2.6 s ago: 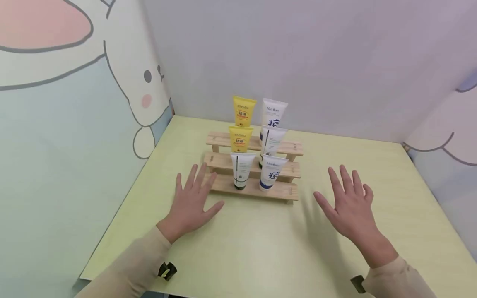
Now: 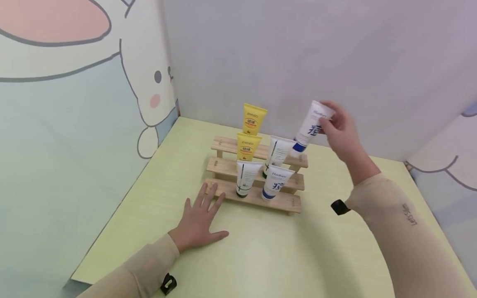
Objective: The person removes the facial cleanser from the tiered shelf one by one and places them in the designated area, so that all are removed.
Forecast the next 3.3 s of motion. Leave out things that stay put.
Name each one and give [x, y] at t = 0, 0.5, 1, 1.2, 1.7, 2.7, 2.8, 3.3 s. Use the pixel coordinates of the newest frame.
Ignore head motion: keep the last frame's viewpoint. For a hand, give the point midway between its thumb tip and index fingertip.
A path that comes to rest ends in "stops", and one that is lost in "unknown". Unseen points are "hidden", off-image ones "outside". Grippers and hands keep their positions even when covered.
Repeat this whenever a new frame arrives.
white tube with blue band: [312, 127] [332, 172] [320, 180] stops
right hand: [322, 109] [336, 151] [325, 162] [326, 163] [353, 145] [366, 137] [354, 130] unknown

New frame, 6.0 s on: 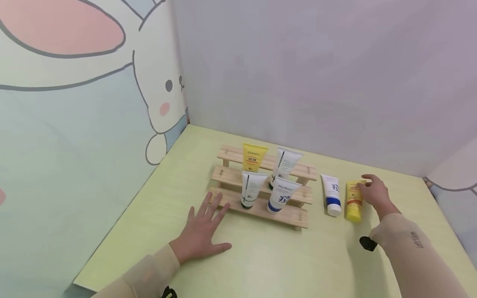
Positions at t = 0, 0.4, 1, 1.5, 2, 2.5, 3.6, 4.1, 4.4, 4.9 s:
white tube with green cap: [284, 167] [284, 167] [284, 167] [284, 167] [284, 167] [284, 167] [396, 207] [390, 211] stops
right hand: [368, 181] [377, 178] [400, 143] [364, 161] [298, 154] [292, 156] [411, 184] [403, 188] stops

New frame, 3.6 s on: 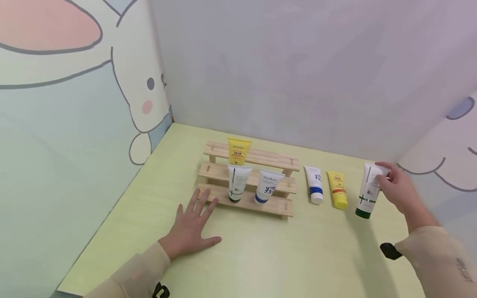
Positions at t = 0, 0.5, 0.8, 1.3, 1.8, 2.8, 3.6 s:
white tube with green cap: [370, 190] [365, 195] [362, 194] [363, 192] [355, 184] stops
right hand: [383, 169] [377, 174] [375, 176] [377, 176] [386, 149] [264, 139] [235, 144]

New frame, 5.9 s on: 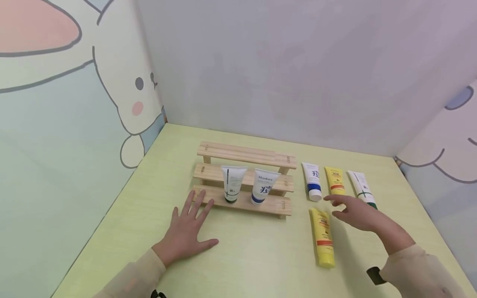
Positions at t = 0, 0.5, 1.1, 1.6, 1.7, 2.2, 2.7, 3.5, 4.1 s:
white tube with blue band: [263, 187] [263, 187] [262, 187] [280, 188] [294, 188] [356, 214] [348, 240] stops
right hand: [331, 209] [306, 188] [268, 180] [290, 176] [305, 173] [365, 191] [348, 217] [374, 193] [341, 186]

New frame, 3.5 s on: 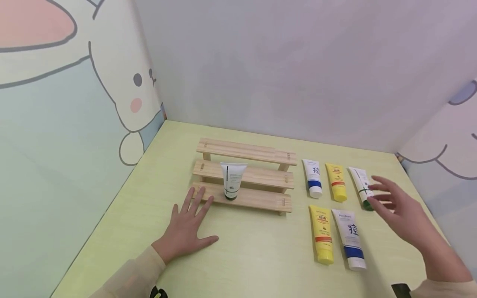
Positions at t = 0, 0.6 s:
right hand: [375, 190] [341, 182]

